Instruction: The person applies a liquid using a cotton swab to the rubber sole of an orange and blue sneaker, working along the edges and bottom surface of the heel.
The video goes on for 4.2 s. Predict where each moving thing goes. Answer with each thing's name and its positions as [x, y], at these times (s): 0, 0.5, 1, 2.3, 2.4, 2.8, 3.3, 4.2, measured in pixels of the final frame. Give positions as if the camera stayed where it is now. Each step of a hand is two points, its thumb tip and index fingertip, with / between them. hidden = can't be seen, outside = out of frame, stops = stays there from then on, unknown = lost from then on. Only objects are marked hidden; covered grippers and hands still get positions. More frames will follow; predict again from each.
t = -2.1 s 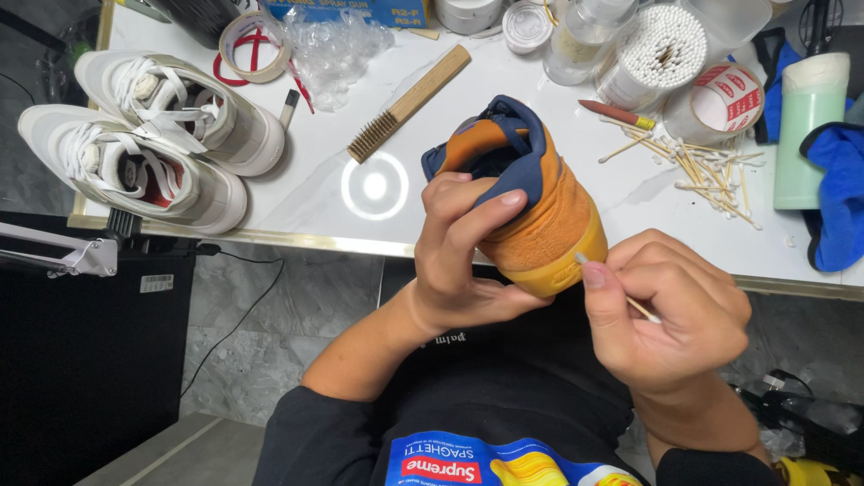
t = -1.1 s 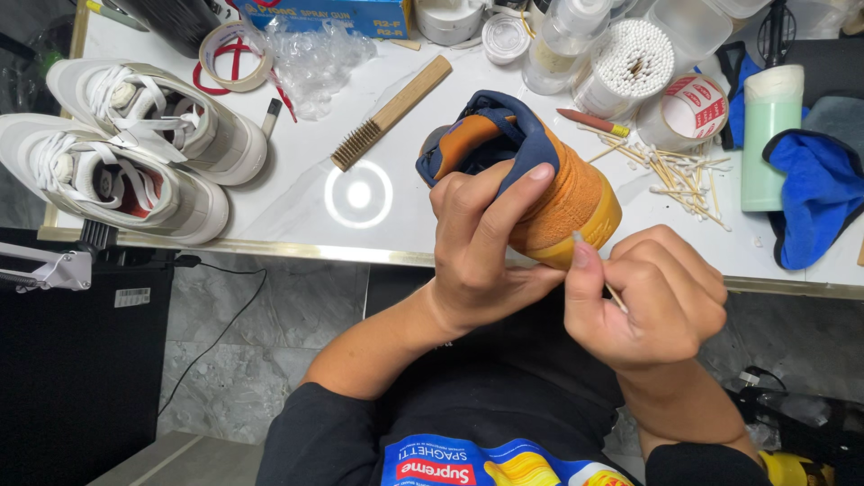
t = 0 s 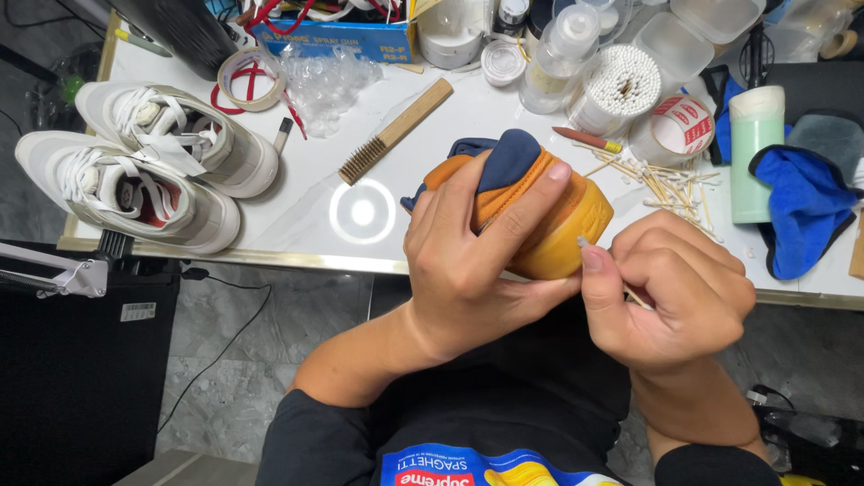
left hand: [582, 255]/[558, 167] [580, 249]/[548, 157] [556, 280]/[514, 192] [565, 324]/[537, 265] [574, 321]/[539, 263] [564, 304]/[547, 258] [565, 297]/[548, 254] [553, 316]/[517, 293]
right hand: [589, 234]/[623, 278] [581, 226]/[614, 279] [557, 266]/[599, 301] [596, 311]/[615, 289] [584, 303]/[607, 285] [581, 283]/[602, 274] [603, 265]/[613, 265] [573, 294]/[590, 283]

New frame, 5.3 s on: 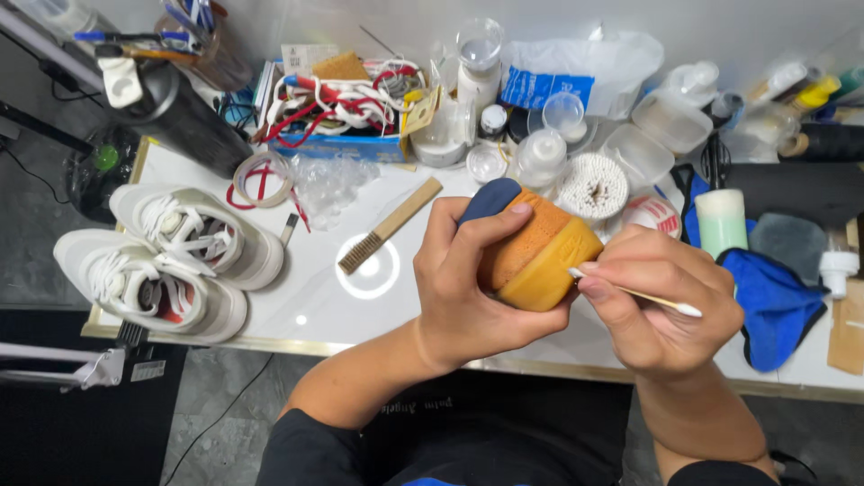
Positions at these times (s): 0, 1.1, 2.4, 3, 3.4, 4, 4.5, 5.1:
left hand: [568, 288]/[523, 208] [571, 219]/[560, 97] [577, 216]/[545, 105] [557, 227]/[566, 110] [572, 218]/[562, 85] [564, 216]/[554, 94] [568, 217]/[563, 98] [566, 222]/[559, 103]
right hand: [586, 269]/[600, 261] [621, 167]/[637, 163] [613, 160]/[642, 179] [636, 177]/[642, 168] [620, 188]/[622, 180] [596, 199]/[614, 179] [603, 220]/[624, 191] [608, 230]/[622, 197]

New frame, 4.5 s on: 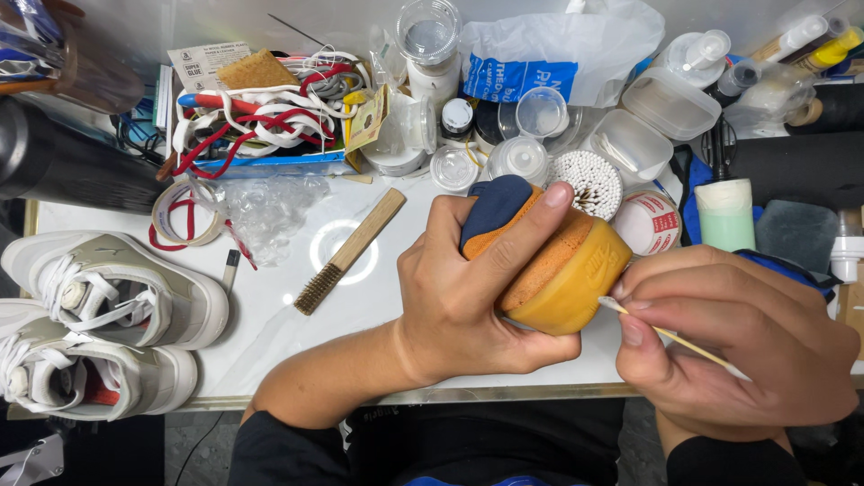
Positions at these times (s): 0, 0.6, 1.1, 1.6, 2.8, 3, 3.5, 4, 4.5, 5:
left hand: [568, 307]/[562, 188] [567, 316]/[556, 192] [568, 322]/[563, 197] [586, 327]/[562, 210] outside/[422, 389] outside outside outside outside outside
right hand: [614, 318]/[642, 292] [620, 329]/[640, 306] [609, 315]/[634, 308] [609, 323]/[636, 320] [611, 357]/[615, 367] [494, 350]/[491, 356] [413, 388]/[409, 395] [473, 471]/[473, 475] outside outside

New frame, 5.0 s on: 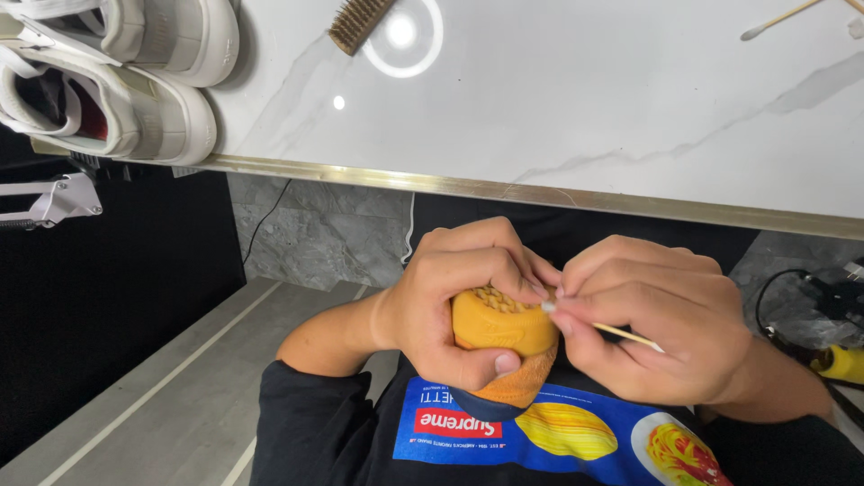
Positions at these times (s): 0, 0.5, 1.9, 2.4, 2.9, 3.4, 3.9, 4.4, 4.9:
left hand: [511, 356]/[526, 300] [517, 347]/[542, 292] [543, 351]/[553, 289] [553, 346]/[552, 283] [551, 350]/[558, 288] [549, 336]/[552, 276] [543, 346]/[549, 285] [551, 344]/[553, 283] [553, 356]/[561, 290]
right hand: [552, 310]/[577, 309] [574, 318]/[598, 312] [592, 326]/[616, 324] [592, 308]/[615, 310] [601, 322]/[620, 322] [592, 288]/[611, 300] [594, 318]/[614, 323] [601, 313]/[625, 323] [598, 313]/[623, 321]

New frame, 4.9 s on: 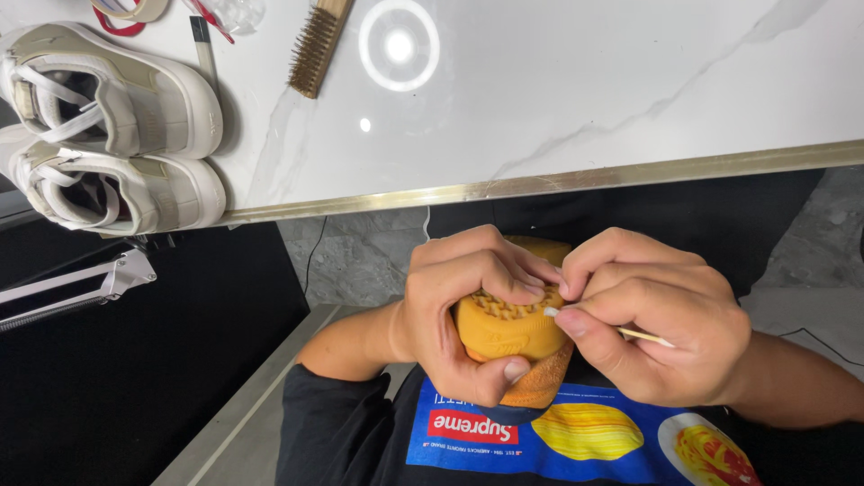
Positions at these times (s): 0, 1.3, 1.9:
left hand: [522, 365]/[521, 298] [519, 349]/[510, 291] [523, 340]/[515, 287]
right hand: [558, 316]/[584, 321] [549, 310]/[571, 313] [554, 308]/[569, 309]

